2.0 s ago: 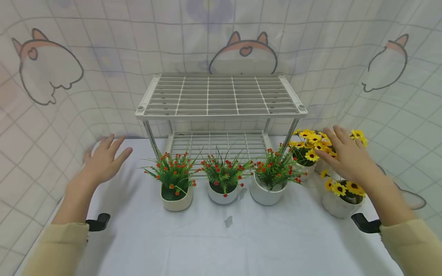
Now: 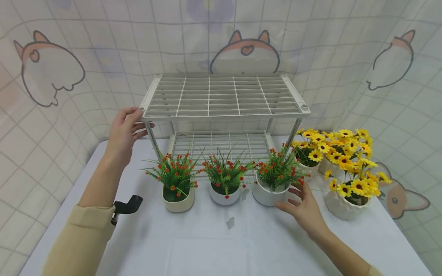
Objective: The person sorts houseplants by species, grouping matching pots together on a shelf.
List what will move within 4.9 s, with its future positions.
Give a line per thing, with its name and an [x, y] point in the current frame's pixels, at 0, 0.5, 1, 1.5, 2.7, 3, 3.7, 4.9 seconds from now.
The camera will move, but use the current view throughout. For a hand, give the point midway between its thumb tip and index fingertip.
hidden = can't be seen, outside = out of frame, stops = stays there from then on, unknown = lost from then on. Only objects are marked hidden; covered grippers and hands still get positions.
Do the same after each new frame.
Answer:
red flowers in ribbed white pot: [271, 186] [272, 186] [272, 186] [274, 188] [286, 160] [278, 143] [234, 94] [188, 76]
right hand: [282, 187] [275, 185] [268, 182] [270, 183] [282, 158] [272, 143] [235, 98] [196, 85]

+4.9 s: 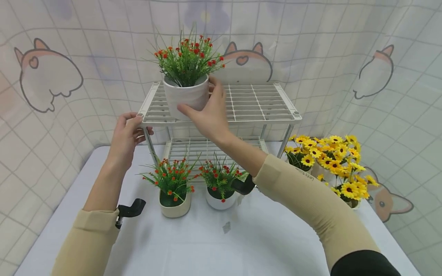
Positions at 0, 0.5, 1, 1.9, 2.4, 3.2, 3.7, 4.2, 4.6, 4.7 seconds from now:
red flowers in ribbed white pot: [186, 84] [176, 78] [169, 74] stops
right hand: [194, 92] [186, 86] [178, 83] [189, 104] [219, 137] [251, 184] [241, 197] [231, 196] [227, 190] [226, 189]

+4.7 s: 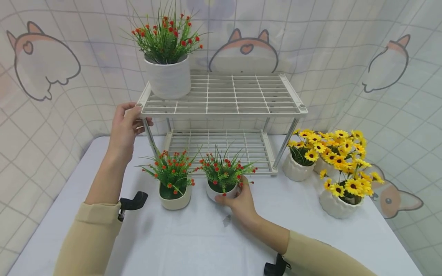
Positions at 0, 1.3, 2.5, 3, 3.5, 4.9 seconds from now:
red flowers in smooth round white pot: [222, 183] [242, 180] [267, 152] [267, 119] [254, 89] [223, 68]
right hand: [227, 183] [240, 180] [266, 151] [264, 120] [253, 95] [225, 79]

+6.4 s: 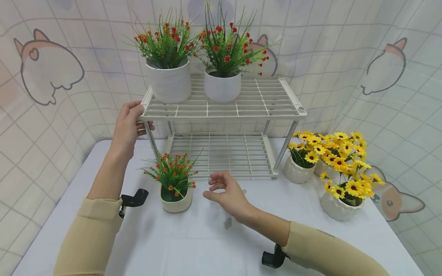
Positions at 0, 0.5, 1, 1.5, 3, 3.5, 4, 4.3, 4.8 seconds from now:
red flowers in cream oval 'Life' pot: [175, 189] [175, 189] [176, 190] [181, 189] [187, 188] [190, 187] [209, 183] [227, 180] [251, 170]
right hand: [207, 183] [187, 192] [187, 189] [198, 186] [194, 189] [195, 188] [213, 184] [228, 181] [249, 173]

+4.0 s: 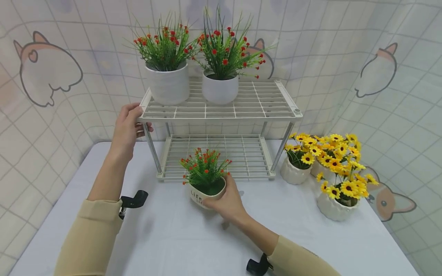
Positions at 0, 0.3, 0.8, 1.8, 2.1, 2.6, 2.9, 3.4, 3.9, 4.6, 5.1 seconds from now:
red flowers in cream oval 'Life' pot: [207, 184] [225, 180] [248, 170] [288, 120] [289, 103] [281, 82] [276, 78] [269, 77] stops
right hand: [211, 185] [226, 182] [247, 174] [287, 129] [287, 111] [280, 89] [276, 84] [268, 81] [275, 87] [278, 124] [281, 167]

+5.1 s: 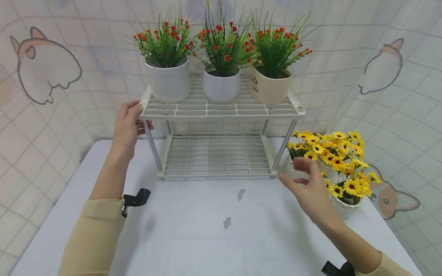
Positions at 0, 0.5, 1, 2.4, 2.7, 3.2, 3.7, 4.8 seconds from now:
yellow flowers in scalloped white pot: [346, 194] [346, 194] [346, 194] [342, 190] [340, 187] [331, 190] [311, 189] [245, 167]
right hand: [284, 165] [299, 188] [326, 203] [338, 186] [337, 184] [330, 186] [312, 185] [247, 169]

